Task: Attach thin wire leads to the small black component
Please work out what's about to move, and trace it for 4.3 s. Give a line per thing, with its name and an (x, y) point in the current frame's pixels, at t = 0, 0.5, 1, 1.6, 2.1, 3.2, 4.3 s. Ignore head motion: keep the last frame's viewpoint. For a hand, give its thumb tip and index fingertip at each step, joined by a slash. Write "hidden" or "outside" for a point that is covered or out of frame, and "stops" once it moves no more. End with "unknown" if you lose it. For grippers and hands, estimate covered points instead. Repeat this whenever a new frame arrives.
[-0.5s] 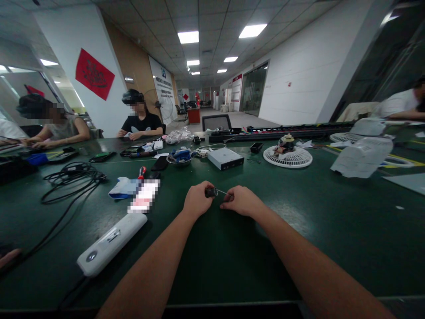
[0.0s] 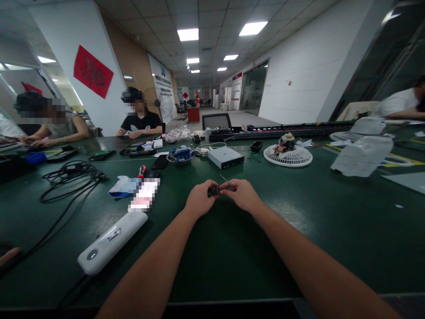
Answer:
small thin screwdriver: (230, 183) (230, 183) (227, 187) (228, 191) (229, 192) (229, 186) (226, 186)
right hand: (222, 192)/(220, 190) (221, 194)/(224, 192) (226, 190)/(220, 184) (227, 194)/(220, 192) (230, 195)/(225, 195) (222, 192)/(224, 190) (222, 193)/(219, 187)

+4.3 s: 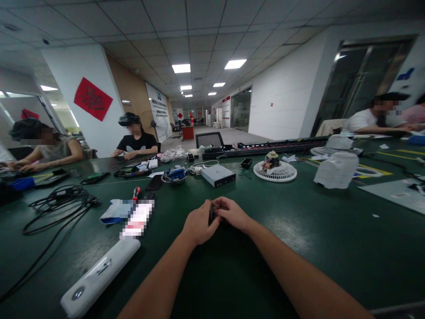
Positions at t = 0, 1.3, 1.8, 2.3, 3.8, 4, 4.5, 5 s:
small black component: (212, 214) hidden hidden (201, 224) (199, 221) (199, 222) (197, 220) (197, 220)
small thin screwdriver: (219, 206) (219, 210) (218, 209) (222, 206) (221, 219) (221, 224) (222, 218) (216, 216)
left hand: (217, 217)/(215, 210) (201, 217)/(203, 220) (202, 220)/(203, 220) (206, 226)/(204, 221) (198, 226)/(201, 219) (197, 226)/(202, 219) (195, 224)/(199, 217) (199, 223)/(197, 218)
right hand: (215, 213)/(213, 207) (219, 212)/(214, 213) (218, 214)/(214, 215) (225, 214)/(217, 211) (221, 220)/(215, 219) (220, 226)/(215, 228) (222, 219)/(222, 224) (215, 227)/(219, 227)

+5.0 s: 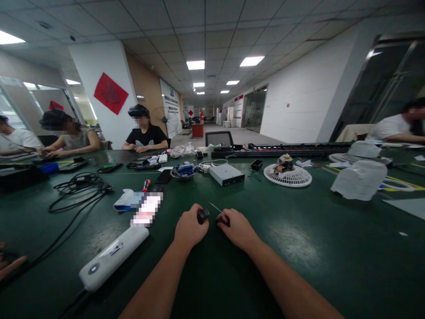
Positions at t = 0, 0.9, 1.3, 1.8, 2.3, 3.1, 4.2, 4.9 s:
small black component: (203, 215) (209, 225) (213, 228) (213, 228) (204, 214) (207, 211) (209, 206) (209, 207)
small thin screwdriver: (222, 214) (236, 207) (232, 213) (227, 215) (225, 211) (226, 209) (230, 204) (230, 210)
small black and silver wheel: (219, 219) (220, 218) hidden hidden hidden hidden (232, 216) hidden
left hand: (204, 219)/(204, 214) (213, 228)/(208, 226) (218, 233)/(212, 229) (219, 233)/(215, 228) (209, 220)/(205, 212) (215, 218)/(211, 211) (216, 211)/(214, 204) (149, 227)/(156, 219)
right hand: (220, 224)/(224, 225) (221, 219)/(234, 216) (220, 225)/(232, 222) (219, 227)/(230, 228) (228, 215)/(224, 211) (230, 211)/(223, 210) (225, 209)/(228, 211) (229, 224)/(231, 218)

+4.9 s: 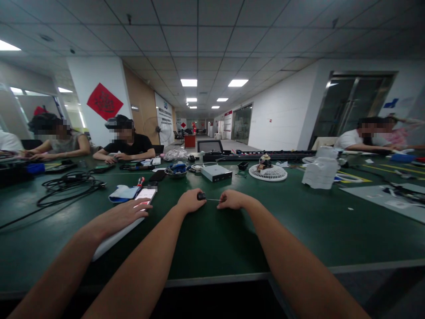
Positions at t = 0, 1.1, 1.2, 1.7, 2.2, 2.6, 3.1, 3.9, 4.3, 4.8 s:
small thin screwdriver: (220, 199) (215, 193) (215, 193) (216, 193) (216, 194) (216, 193) stops
left hand: (145, 212)/(151, 207) (201, 196)/(201, 192) (210, 203)/(208, 196) (210, 203)/(209, 196) (209, 203)/(208, 197) (209, 205)/(208, 197) (209, 204)/(209, 195) (205, 201)/(205, 193) (205, 200)/(205, 191) (203, 199)/(201, 193)
right hand: (218, 211)/(221, 207) (210, 198)/(210, 198) (209, 197)/(210, 198) (211, 196)/(210, 197) (210, 196)/(211, 197) (210, 197)/(212, 196) (209, 198)/(213, 194) (217, 195)/(216, 196) (219, 196)/(219, 196) (214, 194)/(218, 195)

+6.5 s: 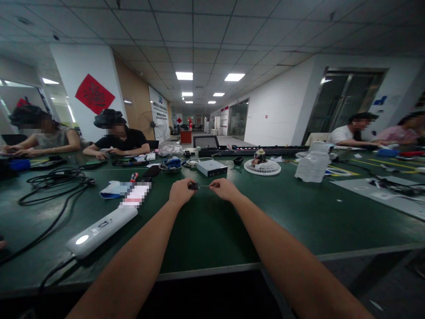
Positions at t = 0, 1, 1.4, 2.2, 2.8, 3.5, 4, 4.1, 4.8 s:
left hand: (196, 191)/(195, 184) (195, 190)/(197, 184) (201, 188)/(199, 183) (203, 195)/(203, 187) (203, 195)/(203, 188) (203, 196)/(205, 189) stops
right hand: (210, 189)/(208, 189) (216, 185)/(219, 189) (211, 184)/(210, 187) (207, 189)/(206, 187) (206, 188)/(207, 188) (206, 190)/(206, 191) (205, 192)/(207, 194) stops

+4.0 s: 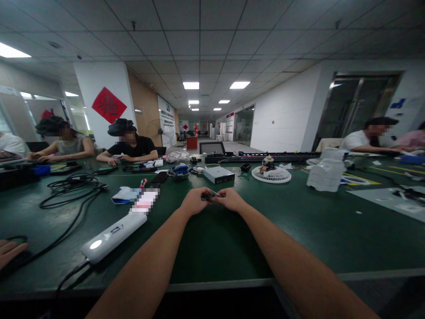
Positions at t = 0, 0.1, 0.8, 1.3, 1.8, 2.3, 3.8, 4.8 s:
small thin screwdriver: (216, 193) (217, 193) (222, 191) (220, 188) (219, 193) (220, 195) (225, 181) (221, 189)
small black and silver wheel: (216, 201) (216, 201) (216, 201) (216, 201) (216, 201) (216, 201) (217, 188) hidden
left hand: (210, 203)/(213, 195) (210, 203)/(213, 196) (211, 204)/(214, 198) (205, 198)/(205, 191) (204, 199)/(206, 193) (204, 200)/(207, 193) (208, 200)/(209, 193) (210, 200)/(212, 195)
right hand: (212, 200)/(215, 202) (212, 199)/(215, 200) (213, 201)/(218, 200) (221, 191)/(219, 189) (221, 196)/(217, 196) (221, 198)/(218, 197) (215, 192)/(224, 189) (211, 199)/(222, 196)

